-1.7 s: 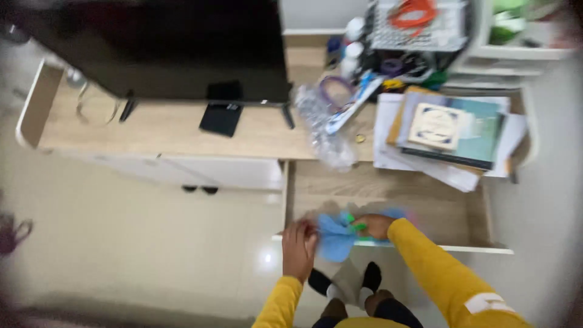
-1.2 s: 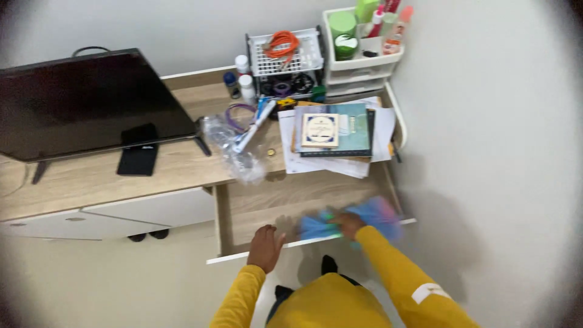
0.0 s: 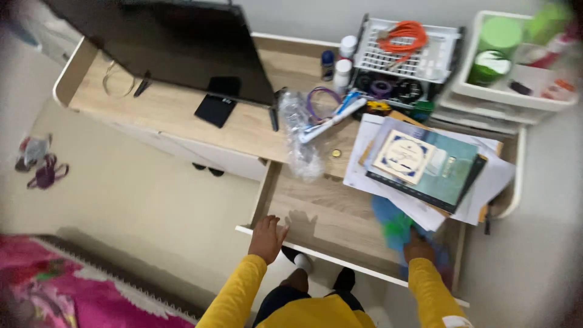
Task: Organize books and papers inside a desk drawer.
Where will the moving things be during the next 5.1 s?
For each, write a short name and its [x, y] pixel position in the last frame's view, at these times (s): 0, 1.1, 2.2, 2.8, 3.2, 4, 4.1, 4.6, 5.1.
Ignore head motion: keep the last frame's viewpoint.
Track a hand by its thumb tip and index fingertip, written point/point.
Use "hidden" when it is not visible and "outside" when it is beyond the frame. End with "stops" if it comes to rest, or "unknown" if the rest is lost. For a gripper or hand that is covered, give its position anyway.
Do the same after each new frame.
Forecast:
blue and green feather duster: [405, 237] [285, 185] [322, 218] [311, 217] [342, 218] [372, 236] [351, 249] [351, 241] [332, 222]
left hand: [286, 229]/[277, 218] [225, 182]/[231, 182] [239, 209]/[236, 205] [282, 211]/[278, 207] [279, 212]/[276, 209] [308, 235]/[305, 227] [304, 242]/[301, 234] [277, 250]/[272, 242] [263, 250]/[257, 238]
right hand: [407, 242]/[415, 220] [295, 204]/[293, 178] [347, 226]/[327, 210] [316, 218]/[318, 218] [355, 231]/[341, 216] [388, 252]/[375, 238] [372, 256]/[359, 244] [370, 249]/[354, 239] [345, 222]/[339, 209]

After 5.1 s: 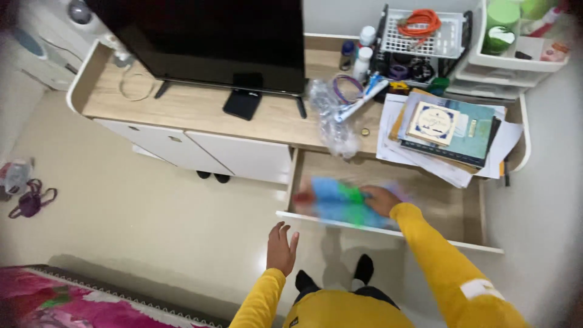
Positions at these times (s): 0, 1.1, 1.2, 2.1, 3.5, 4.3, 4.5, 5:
blue and green feather duster: [351, 203] [397, 273] [401, 274] [411, 238] [248, 122] [246, 112] stops
small cream box with blue pattern: [434, 123] [434, 123] [434, 123] [434, 123] [434, 123] [434, 123] [434, 123] [415, 133]
left hand: [297, 233]/[288, 224] [332, 251]/[326, 245] [336, 249]/[326, 244] [351, 211]/[351, 222] [226, 131]/[218, 149] [324, 124]/[308, 105] [376, 139]/[373, 125] [393, 153]/[391, 140]
right hand: [364, 201]/[356, 190] [390, 251]/[408, 255] [394, 249]/[411, 255] [403, 215]/[413, 227] [261, 134]/[268, 109] [339, 134]/[350, 111] [395, 137]/[416, 115] [406, 160]/[423, 117]

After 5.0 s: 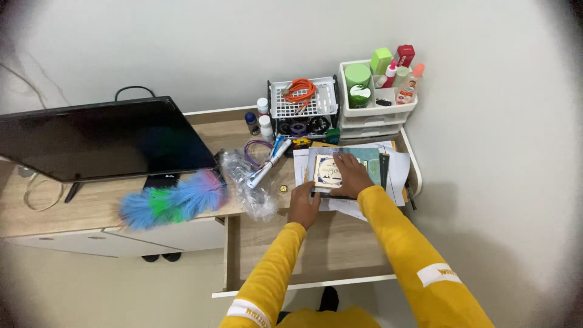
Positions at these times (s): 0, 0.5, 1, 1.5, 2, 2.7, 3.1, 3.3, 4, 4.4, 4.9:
small cream box with blue pattern: [331, 171] [330, 173] [335, 242] [350, 233] [367, 221] [371, 206] [371, 206] [371, 206] hidden hidden hidden
stack of books with teal and purple cover: [355, 169] [355, 169] [355, 169] [355, 169] [355, 169] [355, 169] [355, 169] [355, 169] [341, 165] [345, 167] [347, 173]
left hand: [317, 194]/[313, 182] [317, 190]/[310, 179] [320, 251]/[319, 250] [336, 244]/[334, 246] [332, 233]/[331, 230] [339, 232]/[336, 232] [337, 227]/[336, 226] [334, 225]/[335, 225] [314, 182]/[305, 176] [317, 181]/[308, 179] [325, 183]/[313, 187]
right hand: [332, 196]/[336, 155] [334, 195]/[336, 154] [339, 267]/[336, 225] [352, 248]/[346, 247] [353, 237]/[356, 225] [356, 224]/[353, 225] [352, 221]/[354, 222] [359, 226]/[358, 223] [361, 173]/[381, 178] [365, 173]/[378, 185] [368, 179]/[380, 187]

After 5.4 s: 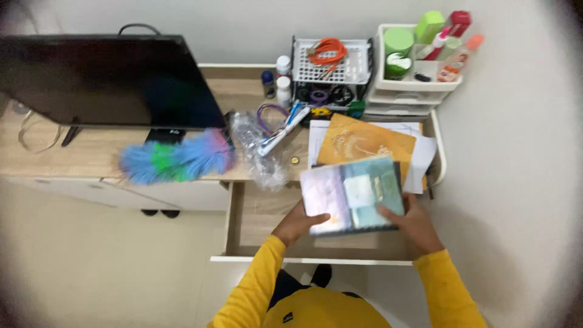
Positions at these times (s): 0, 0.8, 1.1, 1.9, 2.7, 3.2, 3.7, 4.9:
stack of books with teal and purple cover: [353, 195] [292, 218] [288, 217] [264, 219] [255, 223] stops
golden yellow Quran book: [369, 149] [369, 149] [369, 149] [369, 149] [369, 149] [369, 149] [363, 155] [353, 212]
left hand: [328, 215]/[323, 197] [262, 217]/[266, 219] [280, 225]/[277, 225] [268, 238]/[254, 224] [277, 245]/[282, 236] [322, 205]/[322, 199] [327, 167]/[318, 163] [308, 219]/[312, 212]
right hand: [379, 206]/[390, 195] [308, 234]/[310, 230] [293, 228]/[294, 231] [274, 236]/[279, 223] [284, 233]/[285, 227] [390, 175]/[406, 173] [385, 172]/[397, 179] [405, 213]/[402, 207]

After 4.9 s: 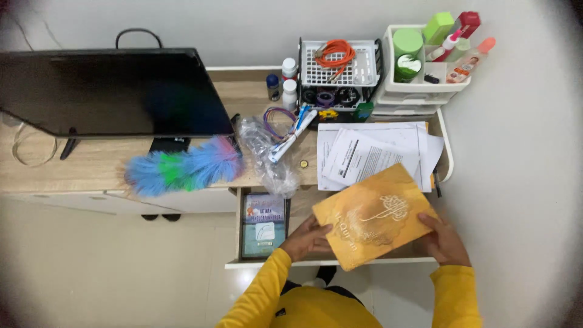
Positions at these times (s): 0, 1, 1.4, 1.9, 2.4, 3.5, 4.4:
golden yellow Quran book: [375, 216] [320, 213] [315, 209] [307, 212] [307, 213] [307, 213] hidden
thick stack of printed papers: [369, 162] [369, 162] [369, 162] [369, 162] [376, 173] [339, 235] [308, 218]
left hand: [327, 223]/[328, 214] [302, 240]/[300, 244] [293, 236]/[289, 236] [308, 226]/[306, 223] [359, 203]/[353, 200] [329, 235]/[330, 223] [293, 234]/[280, 216]
right hand: [424, 214]/[418, 207] [339, 206]/[341, 199] [330, 206]/[332, 200] [325, 225]/[324, 219] [388, 214]/[397, 198] [362, 237]/[357, 232] [320, 232]/[332, 220]

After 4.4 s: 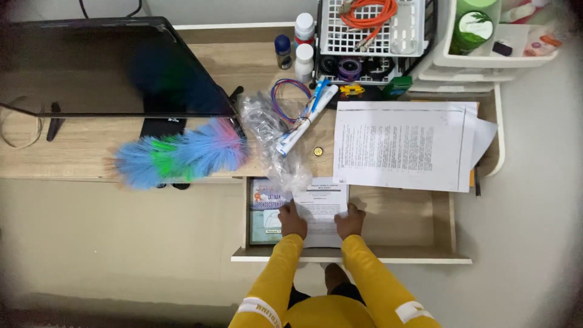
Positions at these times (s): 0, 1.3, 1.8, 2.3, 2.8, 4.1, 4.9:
thick stack of printed papers: [321, 214] [301, 261] [301, 261] [301, 261] [301, 261] hidden hidden
large printed paper sheets: [404, 146] [405, 175] [387, 223] [345, 234] [302, 212] [297, 215] [297, 215]
single creased printed sheet: [485, 137] [485, 137] [485, 137] [485, 137] [485, 137] [485, 137] [448, 215]
left hand: [305, 219]/[292, 199] [347, 195]/[346, 184] [326, 244]/[328, 229] [297, 256]/[298, 244] [269, 241]/[254, 222] [390, 164]/[372, 147] [387, 238]/[396, 230]
right hand: [335, 217]/[348, 203] [428, 219]/[426, 210] [418, 263]/[416, 251] [381, 265]/[383, 251] [358, 231]/[360, 220] [453, 172]/[461, 181] [474, 201]/[450, 187]

